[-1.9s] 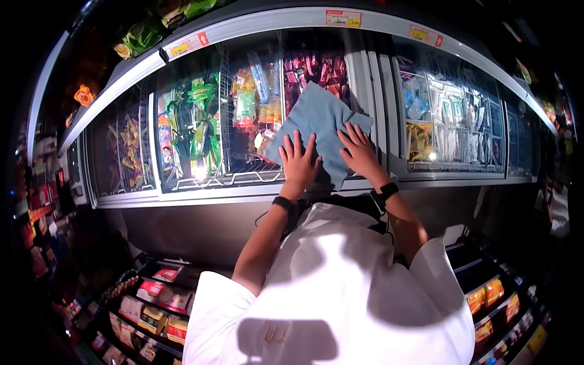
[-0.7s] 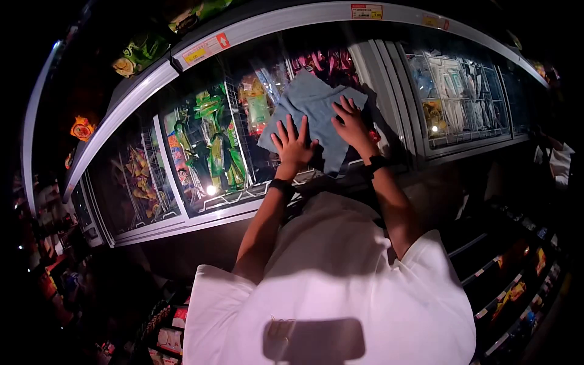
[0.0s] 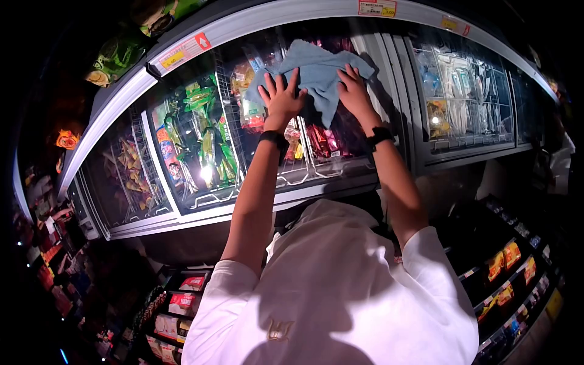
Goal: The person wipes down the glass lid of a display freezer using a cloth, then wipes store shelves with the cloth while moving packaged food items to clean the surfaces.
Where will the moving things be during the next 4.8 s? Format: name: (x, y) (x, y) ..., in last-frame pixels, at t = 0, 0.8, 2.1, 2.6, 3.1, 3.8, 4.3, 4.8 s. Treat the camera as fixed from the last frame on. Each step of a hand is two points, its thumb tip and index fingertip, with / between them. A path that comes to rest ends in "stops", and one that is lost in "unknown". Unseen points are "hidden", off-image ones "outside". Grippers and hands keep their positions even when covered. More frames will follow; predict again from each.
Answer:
light blue cleaning cloth: (315, 76) (320, 54) (317, 59) (319, 61) (297, 104) (284, 147) (285, 136) (284, 144)
left hand: (306, 91)/(297, 69) (316, 62)/(309, 42) (306, 59)/(296, 40) (306, 62)/(298, 41) (295, 129)/(287, 107) (289, 169)/(282, 148) (283, 152)/(274, 132) (286, 170)/(272, 148)
right hand: (339, 83)/(337, 69) (334, 59)/(327, 45) (336, 50)/(328, 36) (347, 54)/(337, 40) (328, 138)/(318, 126) (306, 178)/(297, 163) (300, 146)/(300, 124) (314, 152)/(306, 137)

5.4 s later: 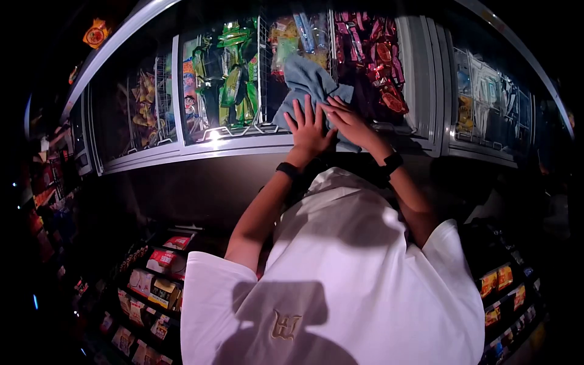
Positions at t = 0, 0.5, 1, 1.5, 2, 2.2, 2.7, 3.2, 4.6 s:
light blue cleaning cloth: (310, 96) (385, 70) (330, 94) (274, 121) (180, 132) (175, 135) (160, 132) (135, 127) (142, 120)
left hand: (335, 128)/(318, 99) (390, 102)/(387, 74) (321, 124)/(321, 104) (269, 150)/(262, 130) (176, 155)/(171, 144) (179, 156)/(171, 147) (163, 147)/(155, 137) (142, 145)/(130, 130) (143, 139)/(140, 124)
right hand: (330, 114)/(323, 102) (394, 107)/(391, 96) (343, 111)/(334, 102) (318, 135)/(296, 136) (207, 140)/(195, 138) (200, 146)/(187, 144) (172, 146)/(167, 138) (143, 146)/(141, 137) (150, 133)/(149, 123)

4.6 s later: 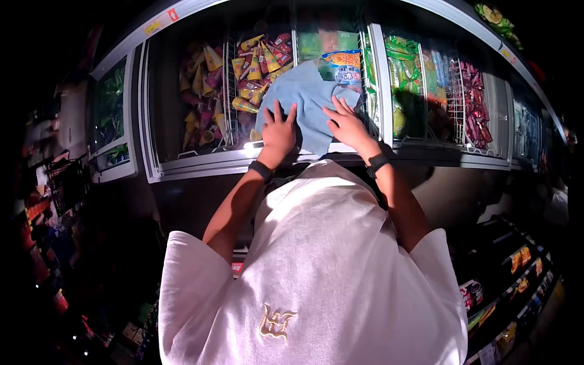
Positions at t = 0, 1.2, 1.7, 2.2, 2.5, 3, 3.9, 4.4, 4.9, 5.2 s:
light blue cleaning cloth: (306, 101) (316, 81) (321, 99) (308, 72) (290, 104) (266, 82) (268, 82) (283, 118) (287, 116) (291, 124)
left hand: (292, 128)/(294, 106) (301, 103)/(295, 78) (303, 136)/(302, 106) (300, 85)/(299, 64) (280, 129)/(273, 103) (263, 102)/(248, 80) (268, 102)/(254, 81) (274, 138)/(270, 116) (285, 144)/(274, 122) (281, 150)/(279, 127)
right hand: (328, 123)/(323, 108) (343, 106)/(334, 93) (343, 133)/(333, 120) (322, 85)/(313, 80) (312, 133)/(305, 123) (297, 98)/(288, 89) (297, 99)/(285, 93) (325, 138)/(304, 131) (322, 134)/(311, 132) (335, 141)/(315, 135)

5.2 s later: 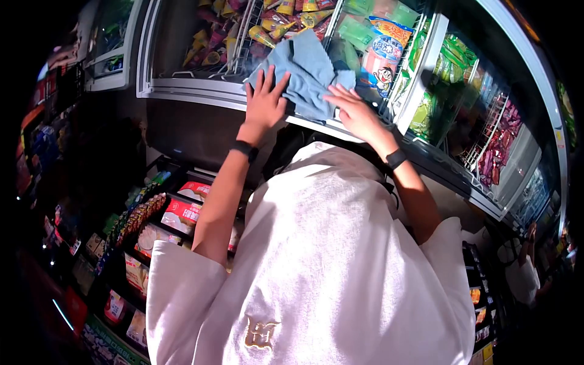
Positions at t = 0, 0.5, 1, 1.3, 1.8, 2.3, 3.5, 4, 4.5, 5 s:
light blue cleaning cloth: (304, 75) (301, 64) (245, 25) (203, 42) (197, 16) (200, 53) (201, 27) (202, 41) (267, 73) (355, 139)
left hand: (282, 98)/(289, 73) (287, 85)/(279, 60) (227, 32)/(227, 14) (189, 52)/(189, 33) (187, 31)/(182, 14) (190, 69)/(189, 48) (193, 32)/(193, 16) (190, 54)/(190, 36) (239, 89)/(246, 70) (317, 141)/(340, 134)
right hand: (344, 111)/(325, 96) (329, 97)/(321, 81) (264, 47)/(260, 33) (215, 70)/(209, 57) (217, 20)/(213, 11) (227, 75)/(221, 61) (220, 26)/(216, 19) (218, 65)/(210, 53) (265, 108)/(281, 97) (330, 151)/(344, 151)

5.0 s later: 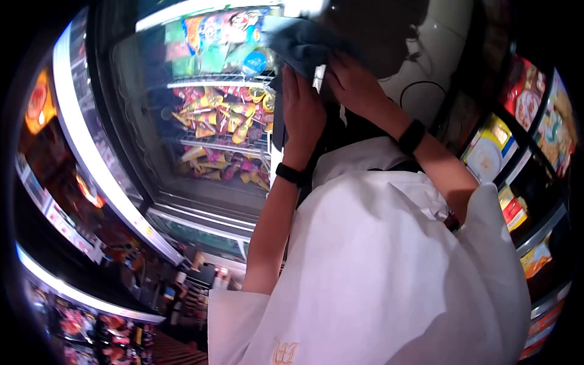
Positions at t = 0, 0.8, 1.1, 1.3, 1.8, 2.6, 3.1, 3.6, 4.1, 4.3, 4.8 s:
light blue cleaning cloth: (304, 44) (301, 103) (293, 134) (296, 122) (310, 57) (317, 28) (296, 136) (302, 103) (307, 118) (355, 70) hidden
left hand: (314, 91)/(297, 66) (301, 162)/(296, 145) (296, 187)/(290, 172) (304, 169)/(291, 152) (317, 114)/(297, 92) (334, 68)/(309, 42) (298, 186)/(288, 164) (315, 143)/(317, 128) (317, 158)/(315, 146) (350, 115)/(357, 101) unknown
right hand: (327, 73)/(329, 53) (305, 122)/(307, 115) (290, 163)/(304, 164) (294, 142)/(304, 137) (296, 73)/(314, 65) (330, 15)/(327, 24) (298, 138)/(296, 132) (299, 114)/(290, 116) (306, 139)/(305, 141) (363, 92)/(354, 92) unknown

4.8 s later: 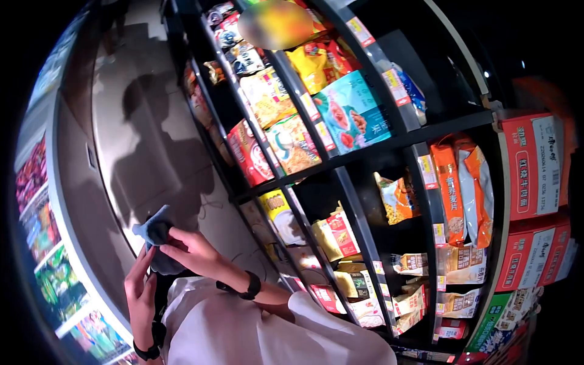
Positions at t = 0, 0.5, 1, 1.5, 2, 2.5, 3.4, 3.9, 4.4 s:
light blue cleaning cloth: (158, 236) (258, 77) (332, 29) (331, 51) (296, 50) (291, 50) (361, 16) (358, 35) (352, 47)
left hand: (153, 279)/(151, 251) (220, 87)/(248, 63) (329, 47)/(336, 38) (324, 30)/(344, 30) (293, 45)/(301, 44) (293, 49)/(297, 44) outside/(355, 9) (330, 42)/(349, 34) (335, 45)/(350, 36)
right hand: (162, 248)/(168, 247) (279, 98)/(282, 100) (334, 37)/(343, 34) (327, 61)/(330, 62) (308, 57)/(311, 56) (294, 56)/(304, 57) (383, 27)/(391, 26) (355, 45)/(375, 41) (354, 67)/(359, 68)

